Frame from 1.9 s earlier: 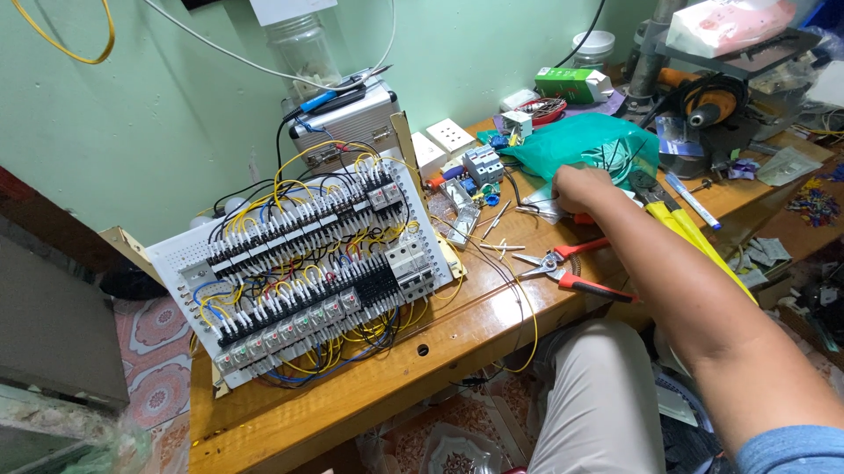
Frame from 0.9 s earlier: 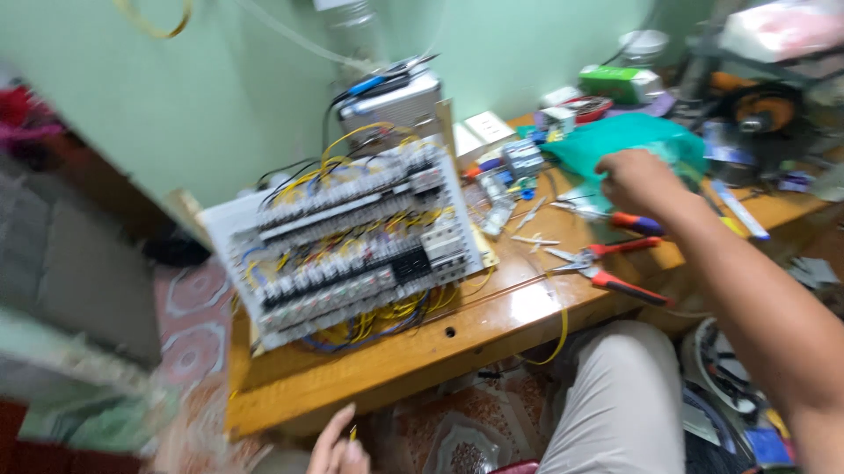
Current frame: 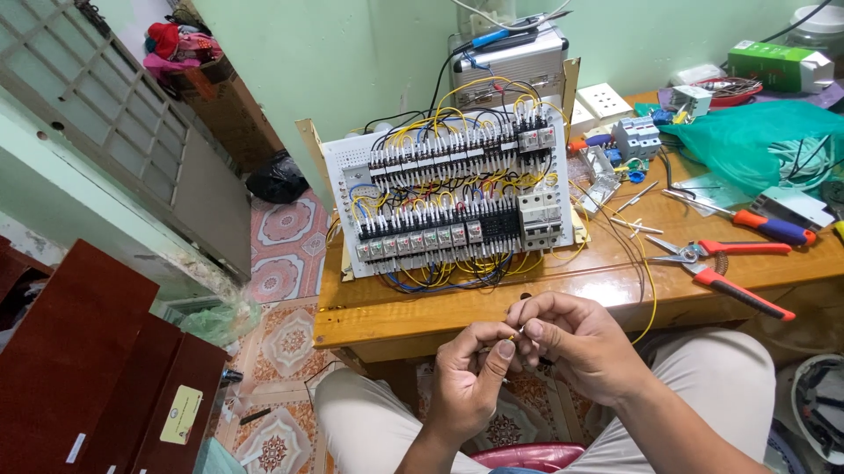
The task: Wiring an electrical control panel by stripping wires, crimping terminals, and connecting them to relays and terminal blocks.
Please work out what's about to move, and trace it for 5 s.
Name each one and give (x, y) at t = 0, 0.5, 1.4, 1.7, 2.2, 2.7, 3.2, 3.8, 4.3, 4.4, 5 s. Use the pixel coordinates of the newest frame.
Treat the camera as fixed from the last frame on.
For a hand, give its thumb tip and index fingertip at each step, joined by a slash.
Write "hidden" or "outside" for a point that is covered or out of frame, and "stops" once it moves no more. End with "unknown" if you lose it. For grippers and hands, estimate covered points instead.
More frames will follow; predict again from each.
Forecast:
yellow-handled crimping pliers: (839, 230) (839, 230) (839, 230) (839, 230) outside (799, 384) (545, 362) (538, 349) (541, 350) (541, 350) (548, 356)
short yellow wire with white sleeves: (509, 345) (517, 344) (530, 358) (535, 363) (490, 362) (464, 370) (437, 389) (437, 383) (442, 381) (443, 380) (450, 388)
left hand: (511, 344)/(518, 340) (518, 345)/(522, 342) (530, 359)/(529, 325) (532, 369)/(542, 348) (486, 360)/(495, 339) (450, 348)/(462, 322) (428, 378)/(445, 357) (432, 384)/(457, 362) (440, 380)/(459, 364) (440, 380)/(459, 364) (449, 388)/(466, 367)
right hand: (530, 329)/(521, 324) (532, 330)/(524, 326) (538, 349)/(539, 332) (588, 337)/(595, 319) outside (776, 329)/(754, 306) (585, 382)/(546, 325) (608, 373)/(537, 315) (596, 365)/(550, 305) stops

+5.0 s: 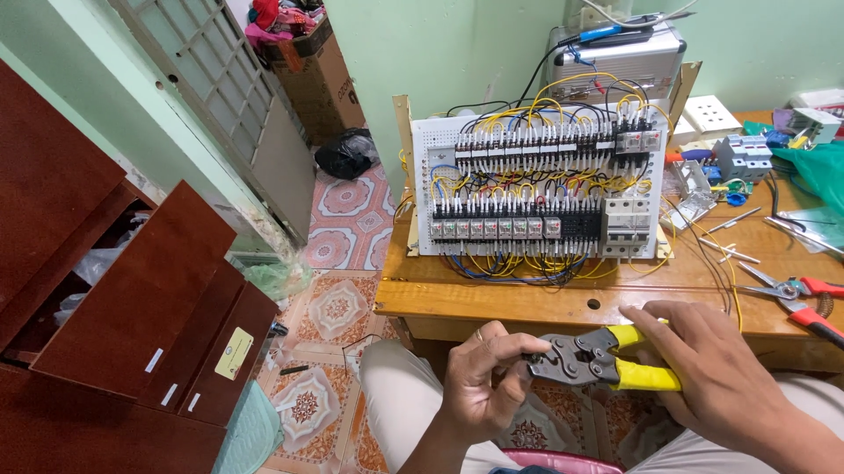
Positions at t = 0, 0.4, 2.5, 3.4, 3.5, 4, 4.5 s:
yellow-handled crimping pliers: (620, 358) (622, 367) outside outside outside stops
short yellow wire with white sleeves: (526, 363) (536, 366) (460, 342) (502, 322) (508, 326) (526, 337) (543, 344)
left hand: (526, 363)/(544, 348) (536, 368)/(554, 352) (455, 351)/(459, 333) (496, 316)/(484, 302) (506, 317)/(493, 305) (527, 333)/(513, 328) (550, 344)/(537, 338)
right hand: (667, 378)/(628, 312) (652, 391)/(626, 340) outside (760, 333)/(762, 308) (679, 358)/(678, 327) (537, 338)/(539, 331) (553, 343)/(559, 321)

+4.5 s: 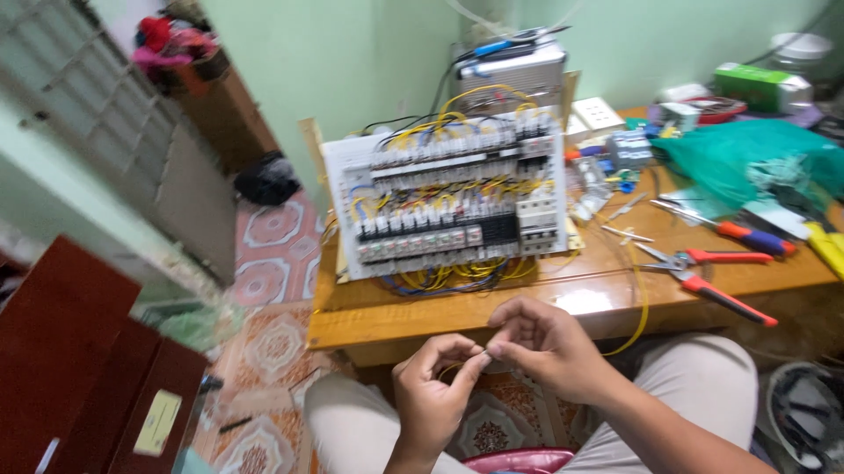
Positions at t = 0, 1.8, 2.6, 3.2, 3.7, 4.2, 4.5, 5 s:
orange and blue screwdriver: (733, 230) (588, 270) (431, 277) (412, 280) (395, 283) (376, 296) (376, 283) (395, 286)
short yellow wire with white sleeves: (480, 354) (420, 278) (419, 275) hidden hidden hidden hidden hidden
left hand: (486, 354)/(473, 349) (421, 280)/(419, 272) (421, 282)/(421, 273) (418, 282)/(416, 272) (420, 286)/(421, 280) (425, 291)/(428, 297) (411, 293)/(414, 295) (414, 284)/(414, 276)
right hand: (490, 351)/(492, 328) (586, 283)/(607, 247) (443, 283)/(434, 266) (406, 302)/(397, 299) (406, 298)/(390, 286) (390, 308)/(376, 304) (388, 303)/(380, 291) (428, 302)/(407, 293)

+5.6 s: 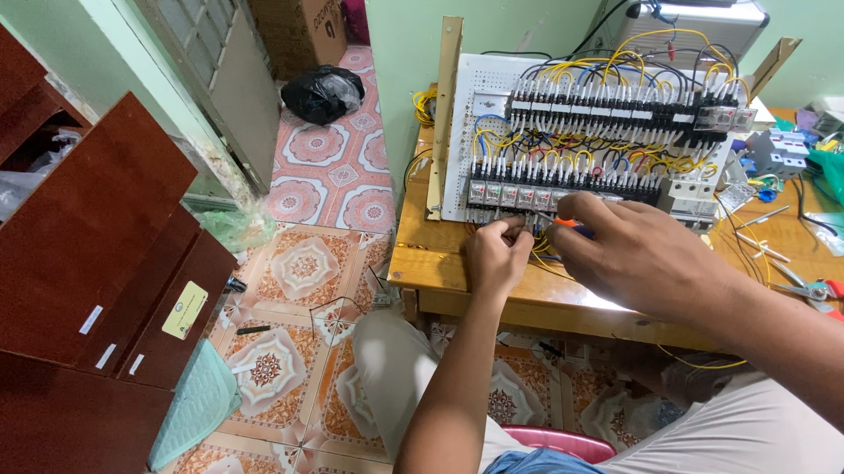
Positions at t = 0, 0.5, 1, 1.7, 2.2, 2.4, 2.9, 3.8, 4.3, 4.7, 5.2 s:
left hand: (526, 235)/(523, 226) (526, 235)/(523, 226) (525, 233)/(524, 226) (525, 237)/(524, 229) (528, 238)/(529, 229) (528, 235)/(528, 226) (528, 234)/(524, 224) (527, 227)/(525, 221) (533, 223)/(524, 220) (506, 234)/(530, 223) (535, 279)/(544, 267)
right hand: (564, 251)/(569, 240) (562, 251)/(566, 240) (571, 252)/(558, 231) (571, 259)/(564, 246) (569, 258)/(570, 249) (569, 261)/(568, 251) (583, 265)/(565, 247) (571, 251)/(556, 236) (554, 254)/(548, 241) (551, 243)/(551, 239) (556, 239)/(568, 237)

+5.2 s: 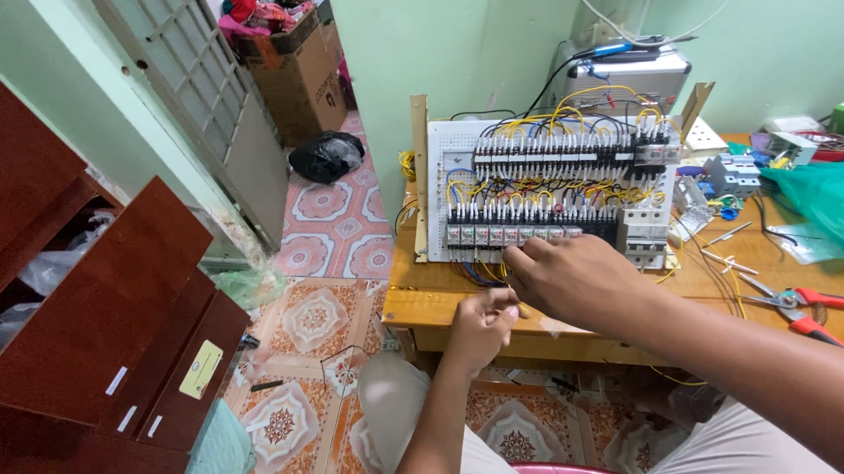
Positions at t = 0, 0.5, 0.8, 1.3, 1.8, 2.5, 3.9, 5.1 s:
orange and blue screwdriver: hidden (540, 249) (538, 254) (505, 255) (500, 255) (493, 255) hidden (557, 272)
short yellow wire with white sleeves: (505, 283) (486, 272) (484, 272) (491, 281) hidden hidden hidden (497, 284)
left hand: (513, 312)/(520, 299) (479, 270)/(483, 266) (478, 264)/(474, 262) (480, 264)/(479, 262) (485, 272)/(481, 274) (480, 274)/(479, 273) (484, 266)/(481, 268) (483, 267)/(483, 264)
right hand: (515, 273)/(526, 270) (541, 261)/(551, 247) (538, 267)/(544, 252) (506, 265)/(514, 255) (467, 290)/(485, 276) (478, 277)/(492, 259) (492, 278)/(481, 273) (579, 293)/(572, 285)

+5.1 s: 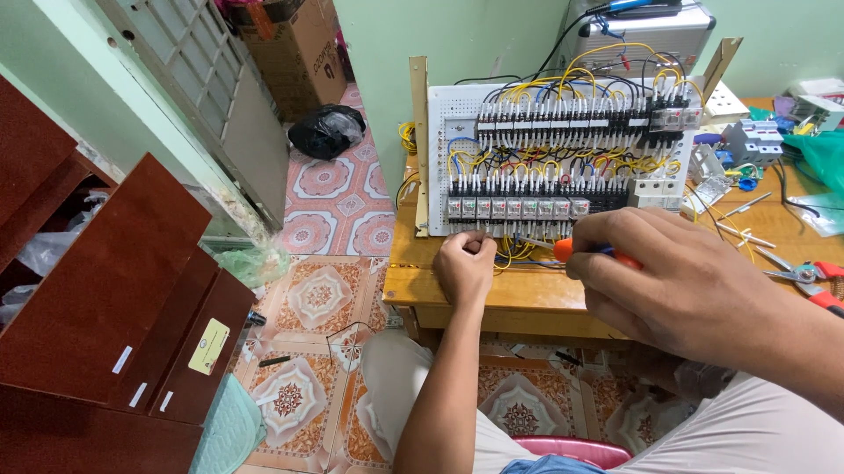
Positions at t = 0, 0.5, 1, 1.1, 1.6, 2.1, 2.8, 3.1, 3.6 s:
orange and blue screwdriver: (566, 249) (575, 253) (579, 257) (577, 257) (535, 235) (506, 227) hidden hidden hidden
right hand: (589, 271)/(581, 263) (602, 272)/(593, 264) (617, 282)/(606, 276) (603, 283)/(598, 273) (549, 258)/(546, 244) (515, 251)/(514, 244) (455, 276)/(461, 269) (464, 271)/(464, 267) (484, 253)/(484, 244)

